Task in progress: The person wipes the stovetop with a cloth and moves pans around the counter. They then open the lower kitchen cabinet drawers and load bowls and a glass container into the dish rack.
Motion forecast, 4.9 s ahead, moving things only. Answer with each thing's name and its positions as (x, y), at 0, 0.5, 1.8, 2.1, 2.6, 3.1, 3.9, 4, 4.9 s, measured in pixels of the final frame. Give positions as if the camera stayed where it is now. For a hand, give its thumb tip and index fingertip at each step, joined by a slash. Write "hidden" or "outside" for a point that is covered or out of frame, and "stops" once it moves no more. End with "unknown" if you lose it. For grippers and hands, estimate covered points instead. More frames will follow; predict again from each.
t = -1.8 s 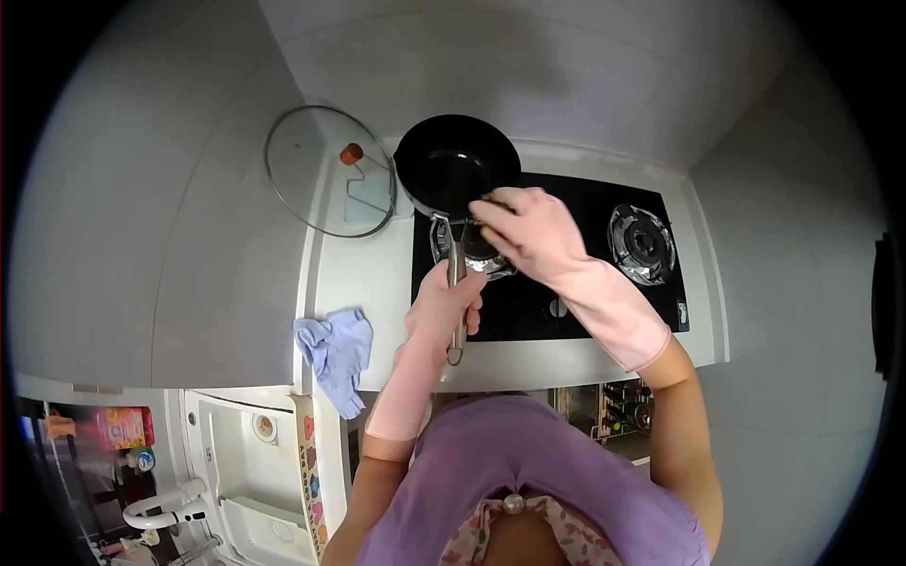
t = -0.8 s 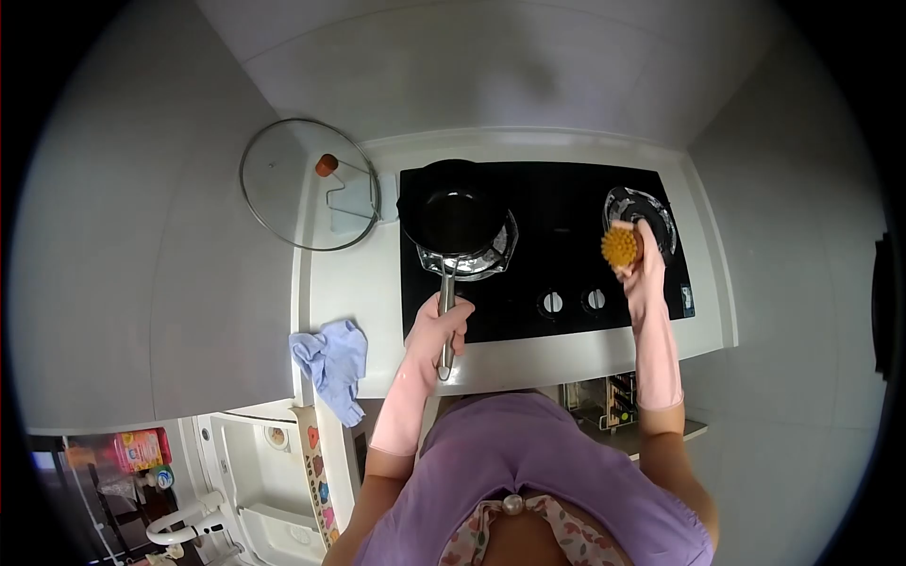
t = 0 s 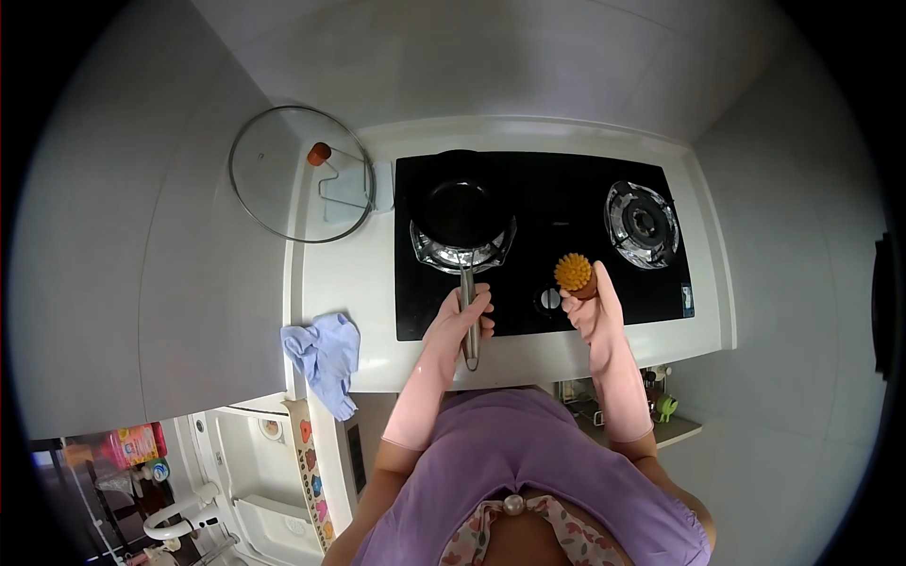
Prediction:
wooden scrub brush with yellow bristles: (575, 275) (558, 262) (362, 468) (365, 496) (375, 506) (376, 511) (371, 519) (369, 520) (356, 531)
left hand: (484, 296)/(487, 291) (425, 306)/(400, 273) (359, 471)/(366, 444) (365, 496)/(373, 475) (377, 506)/(383, 488) (376, 511)/(382, 492) (371, 517)/(375, 500) (369, 518)/(373, 500) (359, 529)/(358, 513)
right hand: (602, 263)/(571, 267) (587, 265)/(560, 252) (577, 298)/(567, 290) (565, 296)/(565, 289) (567, 290)/(569, 286) (552, 292)/(558, 291) (562, 287)/(565, 287) (564, 287)/(562, 281) (460, 314)/(462, 326)

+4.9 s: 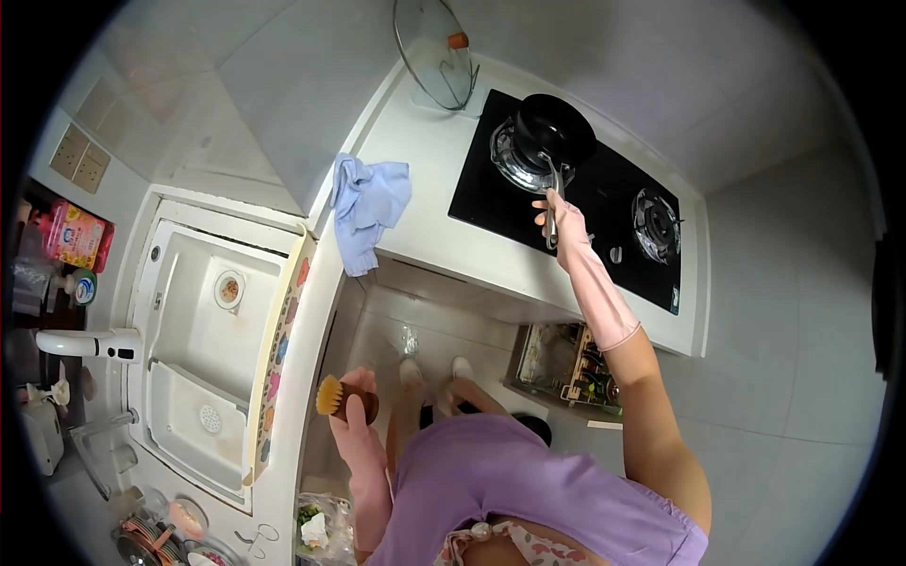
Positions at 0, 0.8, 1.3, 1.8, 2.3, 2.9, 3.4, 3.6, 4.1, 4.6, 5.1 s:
wooden scrub brush with yellow bristles: (345, 400) (423, 362) (365, 455) (182, 373) (157, 477) (186, 517) (237, 557) (242, 555) (250, 561) stops
left hand: (355, 395)/(356, 375) (458, 373)/(420, 323) (405, 481)/(341, 427) (263, 550)/(231, 532) (200, 552)/(174, 548) (286, 557)/outside (280, 560)/outside (272, 559)/outside (267, 552)/(256, 558) (270, 544)/(257, 550) (268, 547)/(255, 551)
right hand: (548, 192)/(539, 208) (481, 328)/(450, 337) (382, 431)/(357, 437) (154, 367)/(167, 355) (148, 480)/(149, 465) (179, 515)/(173, 512) (227, 565)/(234, 558) (230, 563)/(239, 556) outside/(246, 561) (261, 557)/(244, 565) (260, 558)/(255, 564)

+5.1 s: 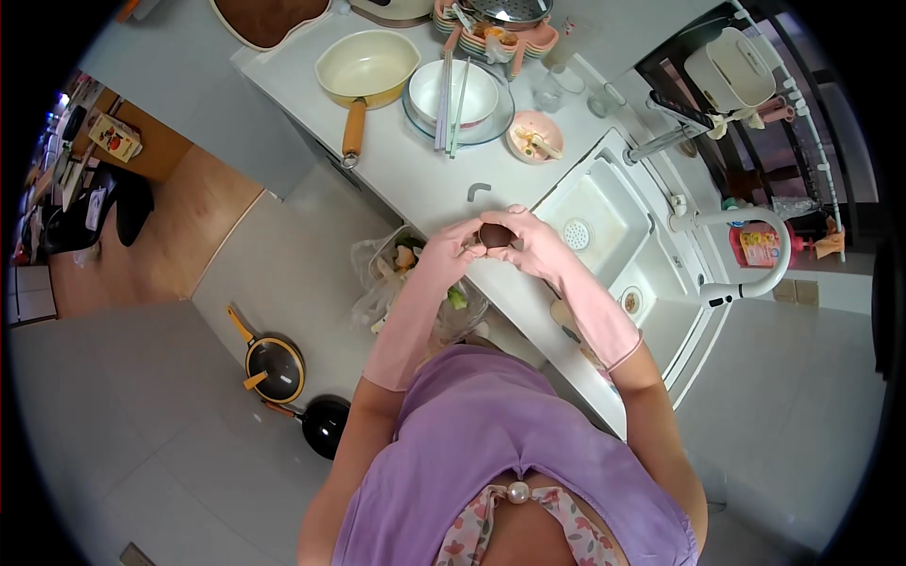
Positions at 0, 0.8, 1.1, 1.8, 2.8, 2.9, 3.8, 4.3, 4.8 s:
wooden scrub brush with yellow bristles: (494, 236) (488, 231) (482, 239) (738, 186) (663, 69) (658, 79) (655, 85) (664, 83) (664, 83)
metal wire brush holder: (477, 243) (476, 243) (558, 222) (722, 193) (655, 75) (650, 84) stops
left hand: (484, 251)/(484, 222) (489, 269)/(477, 214) (493, 273)/(481, 228) (460, 262)/(456, 231) (469, 259)/(462, 233) (448, 259)/(442, 234) (438, 240)/(429, 218) (453, 238)/(448, 213) (434, 250)/(427, 229)
right hand: (497, 248)/(489, 225) (486, 237)/(489, 222) (488, 251)/(492, 240) (735, 189)/(739, 176) (668, 79)/(662, 68) (658, 84)/(652, 73) (665, 83)/(663, 75) (623, 70)/(639, 86) (564, 155)/(582, 155)

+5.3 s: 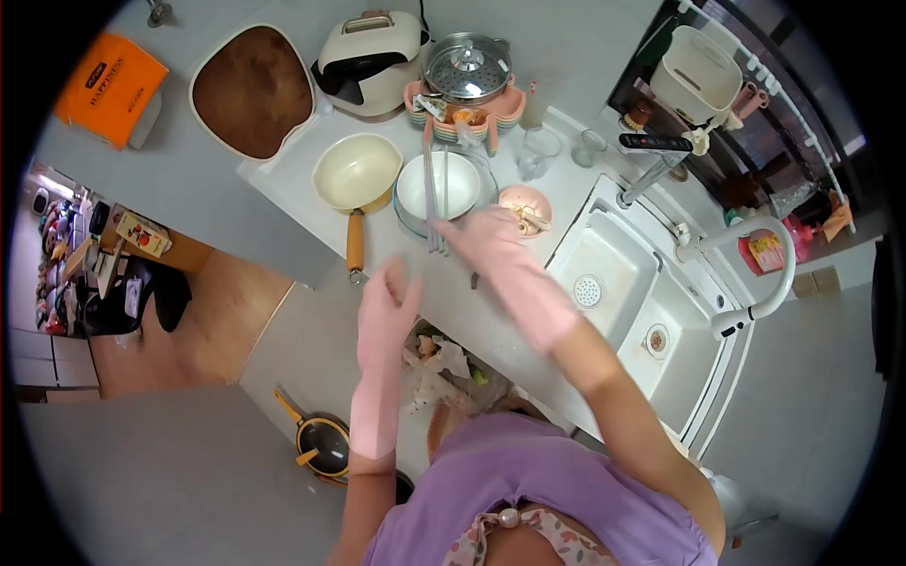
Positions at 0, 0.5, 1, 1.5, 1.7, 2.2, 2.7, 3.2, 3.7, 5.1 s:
bunch of pastel chopsticks: (436, 201) (439, 196) (636, 390) (617, 501) (610, 524) outside outside outside outside hidden
left hand: (418, 285)/(396, 267) (421, 300)/(407, 279) (636, 423)/(628, 435) (614, 528)/(602, 530) (581, 523)/(570, 525) outside outside outside outside outside
right hand: (442, 228)/(477, 232) (443, 229)/(450, 227) (605, 441)/(597, 434) outside outside outside outside outside outside outside

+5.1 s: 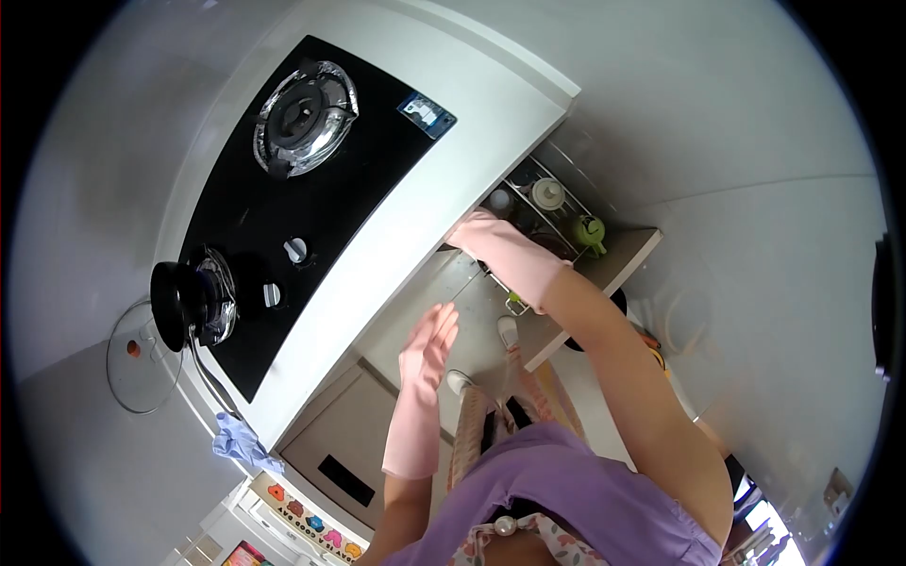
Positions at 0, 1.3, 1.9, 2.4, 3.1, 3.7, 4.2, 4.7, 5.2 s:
pull-out drawer with wire rack: (549, 233) (487, 221) (482, 211) stops
yellow-rimmed wok with glass lid: (653, 351) (653, 351) (653, 351) (653, 351) (653, 351) (653, 351) (653, 351) (629, 377) (631, 448)
left hand: (430, 320)/(439, 308) (399, 488)/(407, 473) (415, 526)/(422, 509) (460, 505)/(469, 489) (628, 534)/(630, 513) outside/(587, 555) (571, 534)/(571, 525) (572, 509)/(574, 500) (666, 496)/(665, 486)
right hand: (455, 240)/(467, 220) (433, 229)/(447, 218) (475, 304)/(470, 282) (678, 433)/(670, 433) (643, 526)/(627, 516) (617, 565)/(604, 556) (649, 427)/(664, 407) (649, 417)/(651, 416) (667, 479)/(670, 474)

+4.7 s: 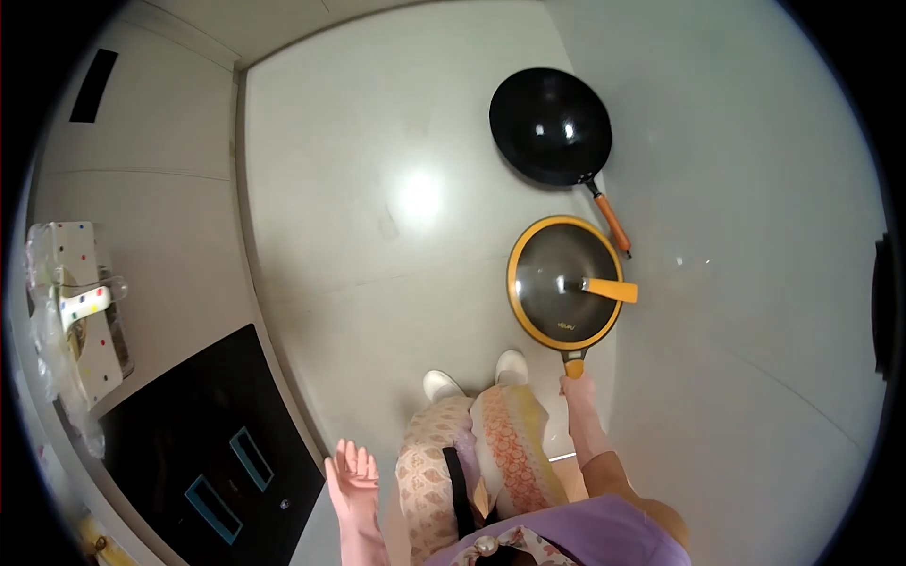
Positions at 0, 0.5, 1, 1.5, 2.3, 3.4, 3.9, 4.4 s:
yellow-rimmed wok with glass lid: (565, 283) (595, 317) hidden hidden hidden hidden hidden hidden
left hand: (327, 457)/(342, 442) (642, 548)/(628, 515) unknown
right hand: (564, 379)/(567, 381) (625, 498)/(629, 490) unknown

